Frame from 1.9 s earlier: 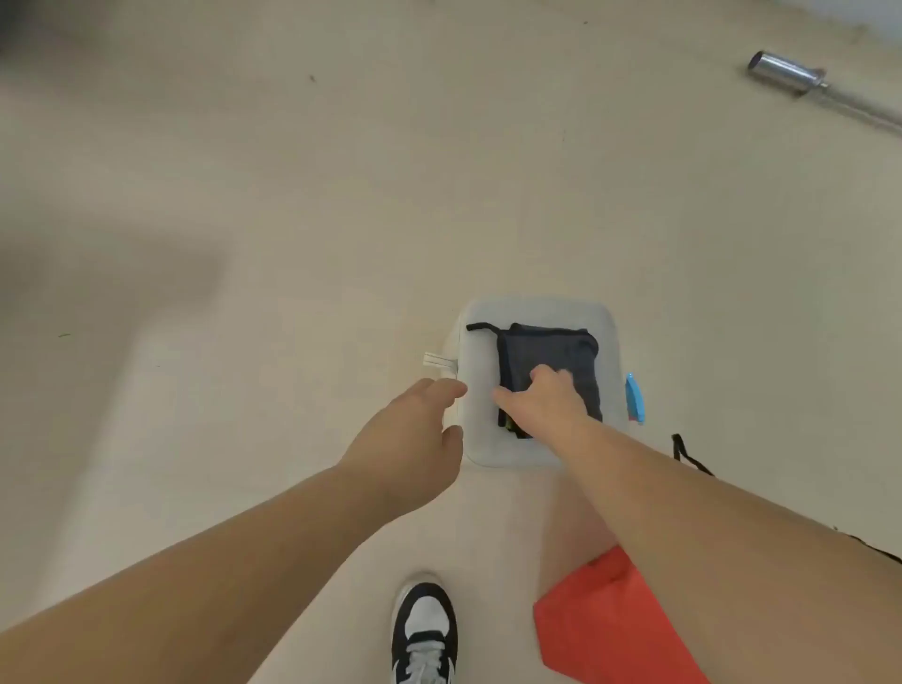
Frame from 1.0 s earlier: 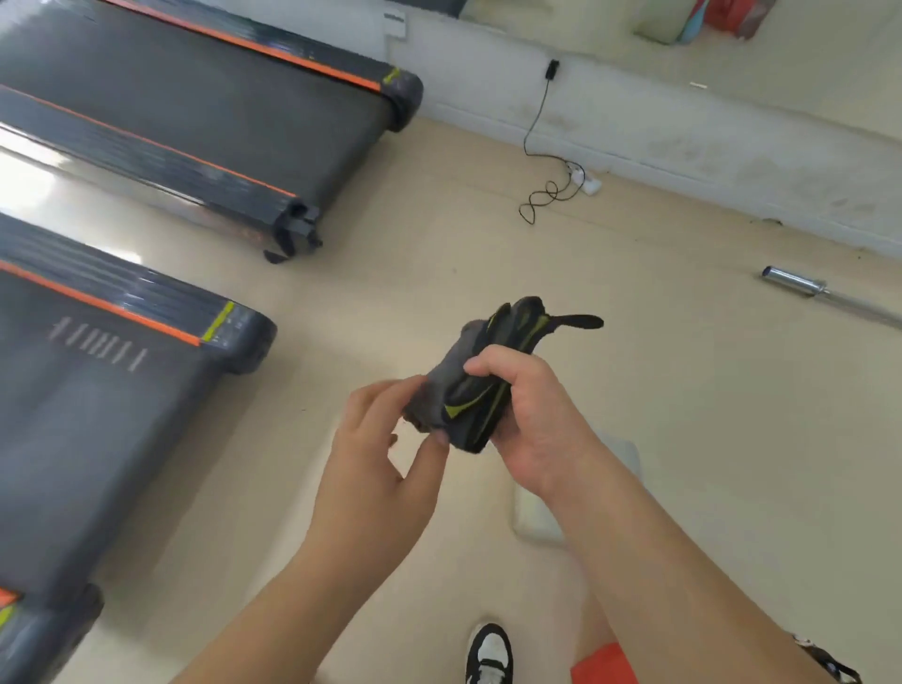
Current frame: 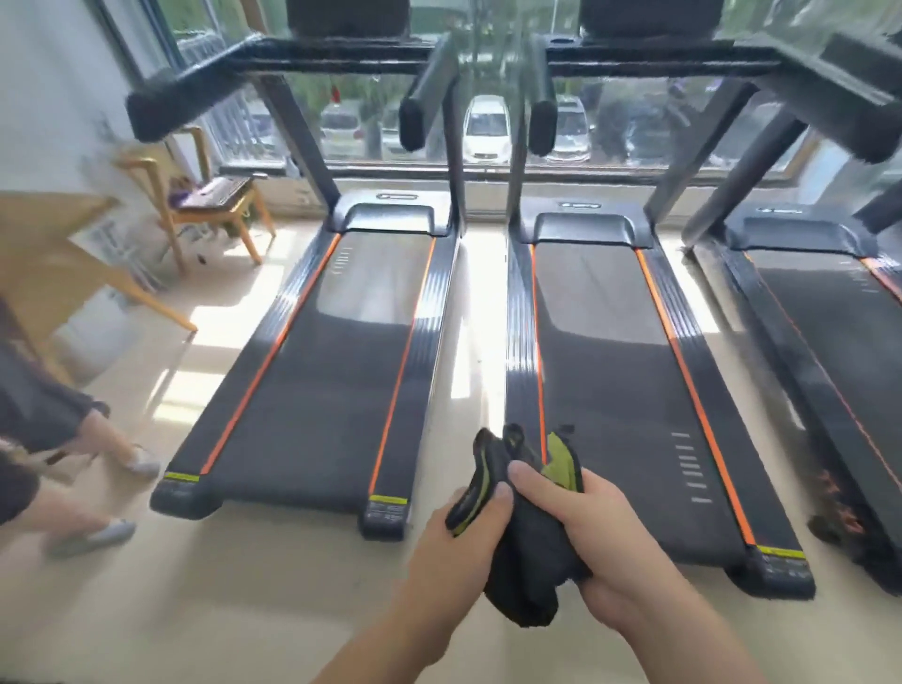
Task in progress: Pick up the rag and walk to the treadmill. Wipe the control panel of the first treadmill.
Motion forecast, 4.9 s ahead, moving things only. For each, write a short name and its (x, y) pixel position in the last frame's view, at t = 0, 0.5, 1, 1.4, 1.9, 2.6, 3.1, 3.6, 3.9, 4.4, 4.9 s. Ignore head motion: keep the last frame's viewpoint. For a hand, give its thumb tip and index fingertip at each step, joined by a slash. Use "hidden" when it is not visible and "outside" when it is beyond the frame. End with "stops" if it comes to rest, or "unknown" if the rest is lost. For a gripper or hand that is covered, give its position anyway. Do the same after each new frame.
dark gray and green rag: (524, 529) (410, 314) (362, 215) (314, 152) outside outside outside outside outside outside outside
left hand: (511, 486)/(525, 492) (395, 284)/(411, 306) (351, 211)/(353, 216) (306, 150)/(314, 152) outside outside outside outside outside outside outside
right hand: (515, 473)/(509, 474) (422, 329)/(413, 314) (365, 200)/(360, 210) (314, 132)/(309, 142) outside outside outside outside stops

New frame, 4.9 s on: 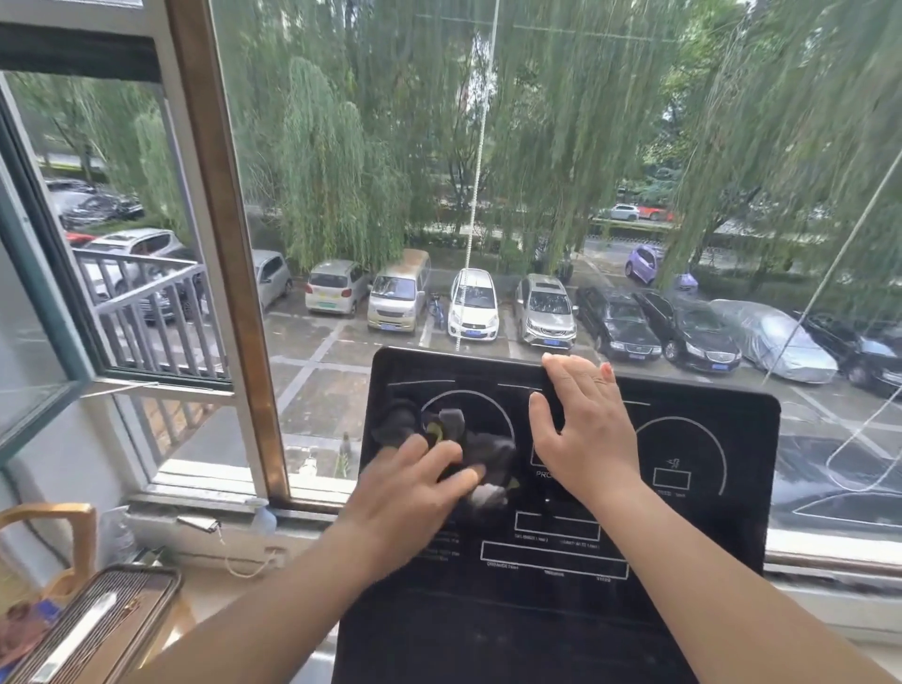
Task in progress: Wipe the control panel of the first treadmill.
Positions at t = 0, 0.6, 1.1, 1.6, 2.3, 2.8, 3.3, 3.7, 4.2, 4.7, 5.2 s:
dark gray and green rag: (451, 447) (419, 366) (433, 381) (489, 364) (541, 411) (551, 432) (594, 439) (636, 452) (695, 511) (726, 547) (729, 564)
left hand: (454, 492)/(478, 468) (424, 399)/(436, 373) (439, 417)/(454, 388) (489, 403)/(499, 369) (570, 449)/(565, 409) (571, 473)/(566, 431) (601, 480)/(608, 433) (632, 489)/(647, 452) (684, 535)/(710, 514) (718, 570)/(753, 555) (728, 592)/(752, 585)
right hand: (538, 396)/(548, 359) (544, 396)/(547, 360) (553, 392)/(542, 361) (669, 406)/(657, 376) (711, 416)/(670, 379) (711, 421)/(672, 379) (712, 410)/(674, 377) (747, 413)/(728, 384) (763, 418)/(730, 390) (769, 409)/(736, 389) (778, 402)/(740, 389)

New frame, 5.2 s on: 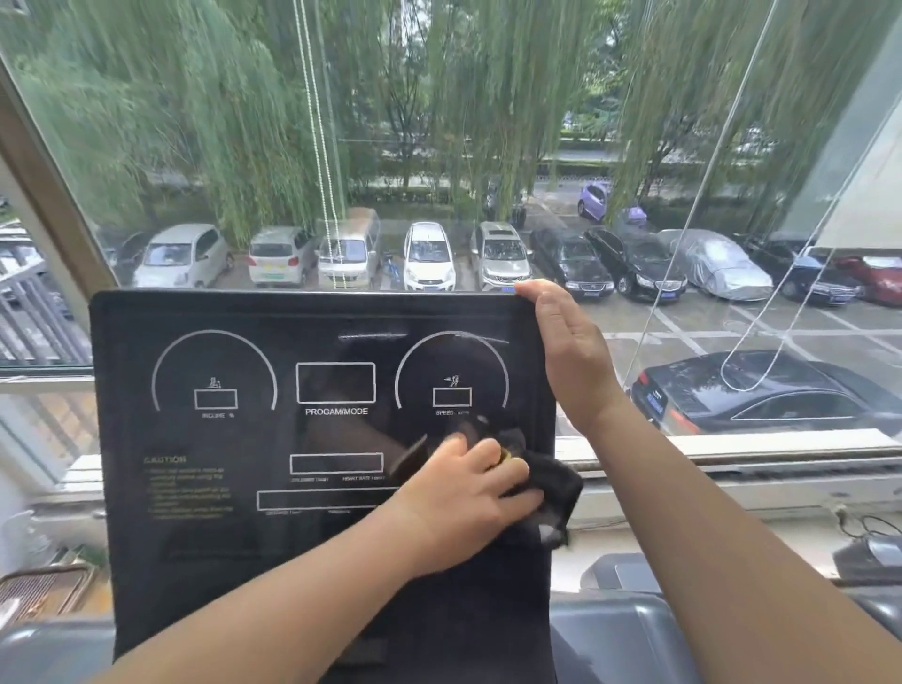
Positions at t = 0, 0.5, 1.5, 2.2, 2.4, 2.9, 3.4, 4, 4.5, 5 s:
dark gray and green rag: (513, 472) (513, 478) (488, 462) (496, 532) (501, 546) (384, 572) (488, 563) (405, 564) (443, 557) (223, 581)
left hand: (507, 499)/(533, 489) (499, 505)/(524, 486) (486, 492)/(492, 474) (496, 581)/(526, 555) (495, 607)/(515, 585) (387, 593)/(392, 576) (480, 605)/(496, 584) (403, 593)/(401, 584) (414, 591)/(423, 573) (199, 597)/(217, 584)
right hand: (542, 298)/(511, 290) (538, 304)/(518, 285) (543, 473)/(525, 467) (541, 455)/(524, 469) (551, 455)/(526, 465) (547, 549)/(532, 566) (552, 554)/(544, 548) (546, 544)/(543, 536) (498, 577)/(519, 539) (387, 627)/(370, 609)

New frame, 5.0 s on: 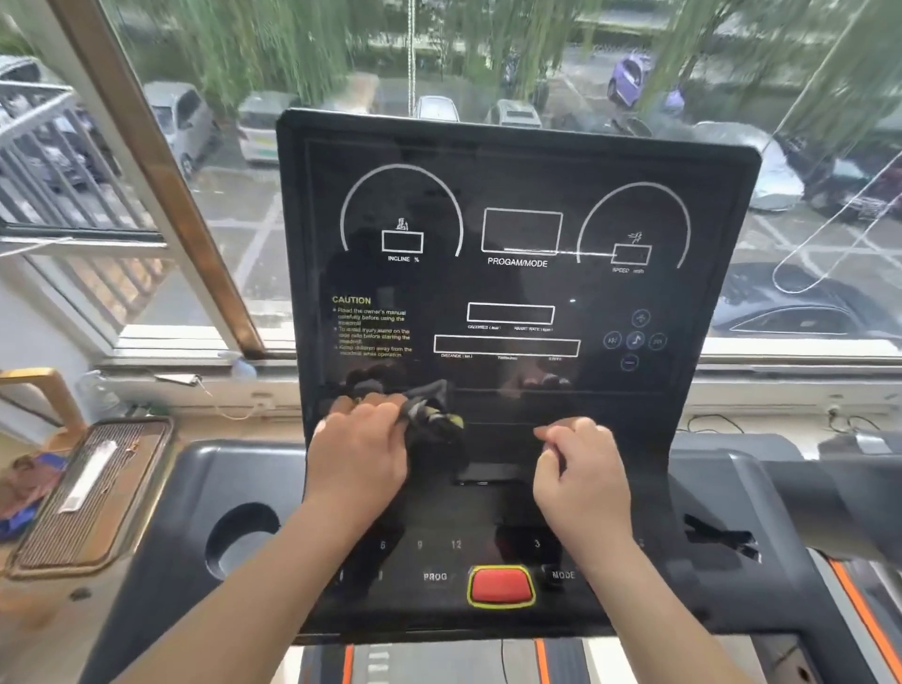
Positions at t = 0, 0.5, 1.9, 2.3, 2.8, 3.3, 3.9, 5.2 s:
dark gray and green rag: (406, 412) (418, 409) (504, 393) (502, 379) (600, 350) (463, 377) (364, 389) (312, 367)
left hand: (393, 422)/(396, 415) (410, 418)/(416, 406) (505, 407)/(503, 400) (464, 370)/(472, 339) (303, 394)/(301, 362) (295, 403)/(311, 383) (302, 400)/(323, 393) (311, 412)/(338, 407)
right hand: (553, 453)/(536, 440) (515, 440)/(500, 424) (533, 420)/(539, 402) (476, 449)/(520, 368) (580, 358)/(624, 353) (455, 396)/(491, 381) (357, 415)/(393, 393) (331, 405)/(331, 356)

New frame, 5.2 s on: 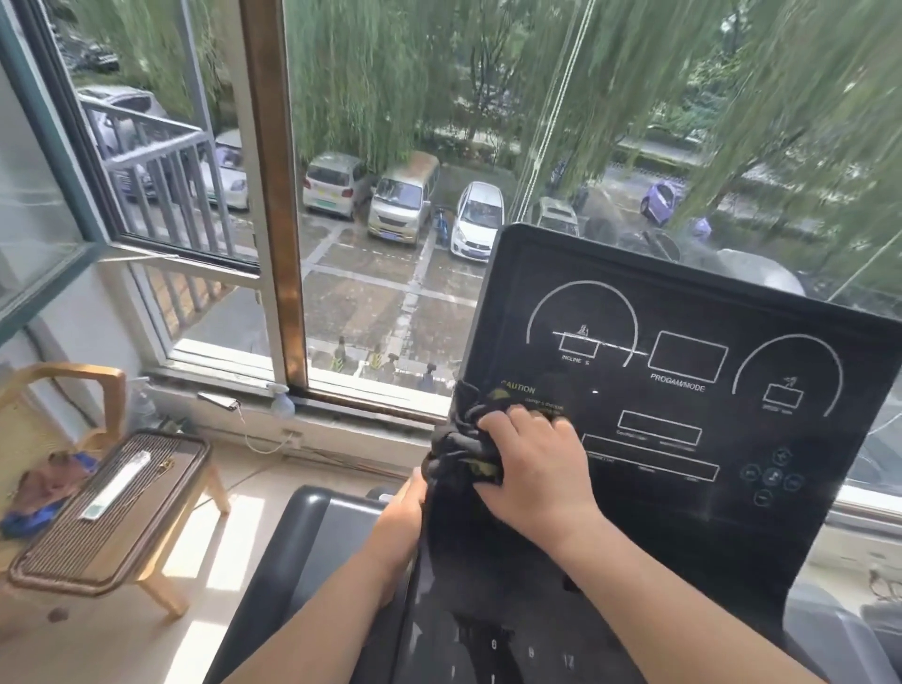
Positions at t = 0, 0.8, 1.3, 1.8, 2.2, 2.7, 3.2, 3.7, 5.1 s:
dark gray and green rag: (468, 441) (502, 419) (573, 444) (762, 497) (821, 529) (790, 658) (759, 660) (774, 661) (740, 672)
left hand: (428, 478)/(453, 479) (439, 475)/(448, 483) (528, 439)/(538, 439) (679, 548)/(698, 548) (717, 621)/(743, 625) outside outside/(773, 650) outside/(803, 656) outside/(739, 646)
right hand: (480, 482)/(490, 434) (516, 446)/(533, 407) (577, 487)/(598, 446) (741, 515)/(788, 498) (811, 546)/(845, 527) (796, 658)/(797, 631) (755, 661)/(746, 658) (793, 610)/(778, 600) (774, 602)/(779, 612)

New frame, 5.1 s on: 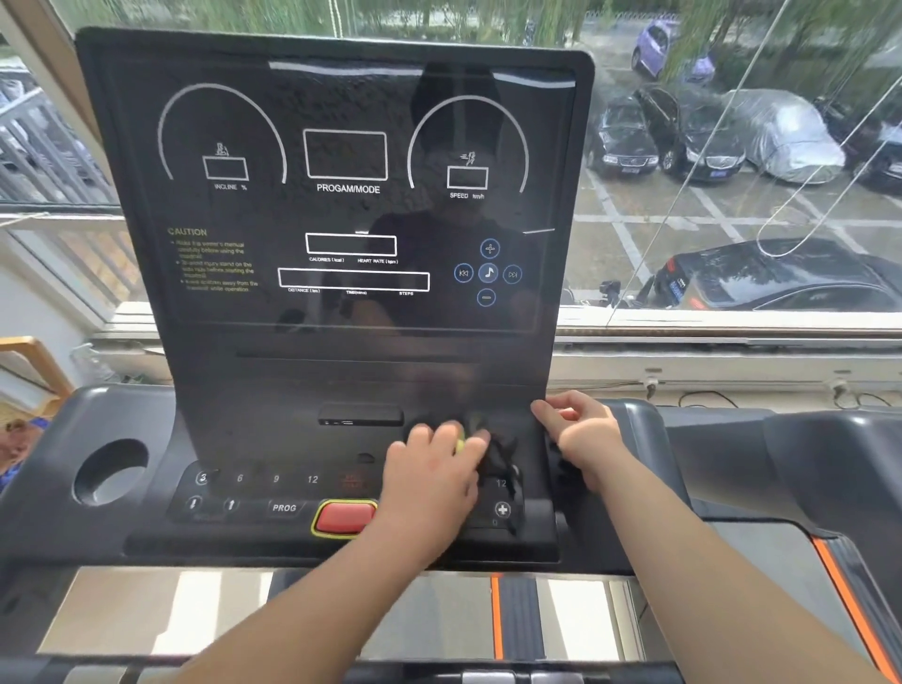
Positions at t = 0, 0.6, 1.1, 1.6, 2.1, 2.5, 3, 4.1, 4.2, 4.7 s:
dark gray and green rag: (476, 463) (468, 485) (325, 486) (402, 485) (338, 483) (230, 475) (238, 463) (247, 395) (293, 397) (195, 390)
left hand: (474, 482)/(480, 442) (468, 491)/(479, 455) (314, 476)/(327, 465) (384, 478)/(396, 460) (339, 473)/(355, 446) (226, 507)/(238, 471) (223, 509)/(244, 470) (233, 405)/(246, 379) (279, 411)/(294, 381) (185, 399)/(181, 368)
right hand: (533, 401)/(540, 409) (537, 403)/(544, 405) (458, 454)/(454, 454) (454, 458)/(446, 450) (425, 449)/(429, 433) (302, 457)/(295, 474) (279, 435)/(267, 453) (406, 407)/(411, 393) (397, 399)/(407, 391) (289, 397)/(290, 427)

